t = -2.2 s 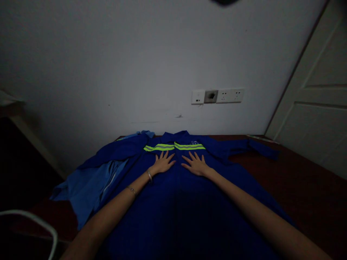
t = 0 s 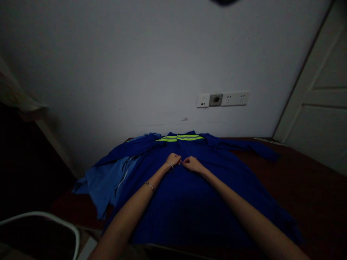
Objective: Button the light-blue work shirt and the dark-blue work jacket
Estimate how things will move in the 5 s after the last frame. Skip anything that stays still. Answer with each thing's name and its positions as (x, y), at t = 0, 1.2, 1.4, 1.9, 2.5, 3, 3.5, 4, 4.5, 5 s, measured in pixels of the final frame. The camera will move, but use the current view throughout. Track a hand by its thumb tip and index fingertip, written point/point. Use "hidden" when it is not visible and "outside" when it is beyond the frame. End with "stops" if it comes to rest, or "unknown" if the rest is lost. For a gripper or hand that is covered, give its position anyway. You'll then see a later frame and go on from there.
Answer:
left hand: (180, 158)/(181, 163) (180, 171)/(179, 174) (180, 171)/(179, 173) (185, 169)/(179, 173) (183, 171)/(178, 173) (183, 169)/(177, 171) (180, 163)/(179, 168) (178, 161)/(178, 163) (183, 170)/(183, 169) (181, 169)/(183, 168)

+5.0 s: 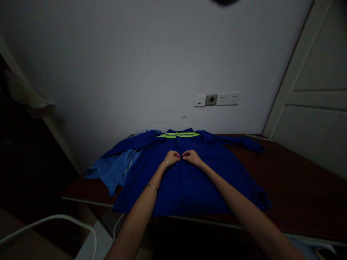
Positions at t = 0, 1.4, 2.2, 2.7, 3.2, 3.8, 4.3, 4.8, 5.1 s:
left hand: (180, 159)/(181, 158) (180, 158)/(182, 158) (179, 158)/(181, 158) (180, 159)/(181, 159) (180, 158)/(181, 159) (179, 154)/(177, 156) (185, 168)/(180, 173) (182, 168)/(178, 172) (180, 162)/(177, 166)

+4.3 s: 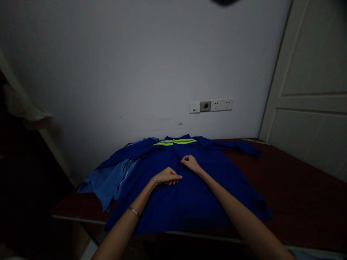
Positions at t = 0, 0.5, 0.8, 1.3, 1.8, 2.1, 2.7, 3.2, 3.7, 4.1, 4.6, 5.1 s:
left hand: (182, 177)/(177, 183) (179, 177)/(175, 181) (177, 171)/(174, 175) (177, 169)/(175, 174) (178, 173)/(174, 178) (177, 180)/(172, 181) (178, 180)/(175, 179) (178, 180)/(175, 180) (177, 180)/(173, 181) (176, 177)/(174, 178) (175, 176)/(175, 176) (177, 174)/(175, 175)
right hand: (183, 161)/(182, 163) (180, 162)/(179, 162) (182, 171)/(178, 171) (179, 174)/(177, 173) (176, 177)/(178, 176) (177, 177)/(177, 175) (178, 175)/(177, 176) (178, 177)/(177, 176) (178, 175)/(176, 175) (179, 174)/(176, 175) (178, 174)/(177, 174) (175, 177)/(176, 173)

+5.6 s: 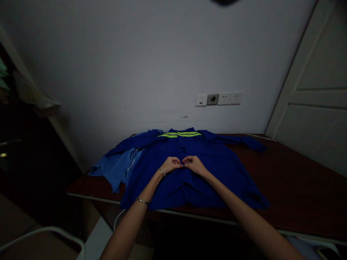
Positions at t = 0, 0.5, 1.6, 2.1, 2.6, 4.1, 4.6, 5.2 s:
left hand: (184, 166)/(180, 166) (182, 168)/(180, 167) (180, 167)/(180, 167) (180, 168)/(180, 168) (178, 165)/(177, 165) (182, 179)/(182, 180) (181, 182)/(179, 179) (183, 176)/(179, 177)
right hand: (185, 165)/(182, 163) (187, 166)/(183, 162) (187, 164)/(183, 162) (187, 164)/(183, 164) (191, 162)/(187, 163) (183, 182)/(182, 179) (184, 180)/(184, 178) (183, 173)/(182, 174)

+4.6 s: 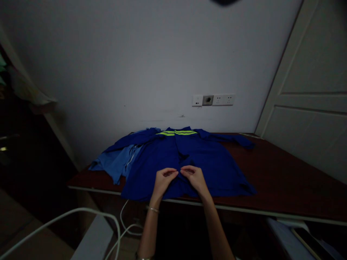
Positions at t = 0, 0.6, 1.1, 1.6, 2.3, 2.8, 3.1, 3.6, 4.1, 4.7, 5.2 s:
dark-blue work jacket with reflective stripes: (181, 162) (180, 162) (180, 161) (180, 161) (180, 161) (180, 162) (180, 162) (180, 162) (177, 161) (176, 159) (177, 149)
left hand: (178, 173)/(177, 171) (180, 168)/(176, 170) (178, 164)/(176, 164) (178, 159)/(176, 160) (177, 161)/(177, 161) (170, 156)/(169, 153) (177, 135)/(175, 131) (172, 132)/(173, 130) (169, 129)/(167, 128) (170, 129)/(170, 129) (169, 110)/(170, 109)
right hand: (181, 171)/(181, 170) (180, 165)/(179, 166) (181, 159)/(180, 160) (178, 164)/(176, 160) (181, 160)/(178, 158) (188, 150)/(187, 150) (191, 144)/(188, 145) (191, 144)/(190, 146) (192, 147)/(190, 148) (193, 146)/(191, 147) (193, 124)/(192, 121)

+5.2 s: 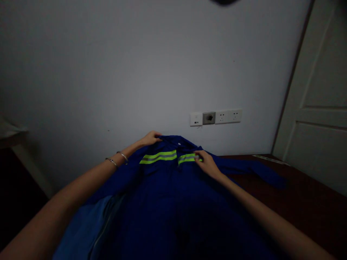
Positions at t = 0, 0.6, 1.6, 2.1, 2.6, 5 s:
dark-blue work jacket with reflective stripes: (176, 199) (179, 216) (179, 216) (180, 213) (180, 208) (101, 203)
left hand: (161, 140)/(162, 139) (154, 188)/(159, 181) (155, 158)/(157, 157) (165, 132)/(167, 128) (163, 126)/(166, 118) unknown
right hand: (196, 159)/(193, 154) (193, 168)/(190, 170) (190, 150)/(190, 145) (167, 146)/(169, 138) (171, 140)/(174, 128) (132, 229)/(135, 208)

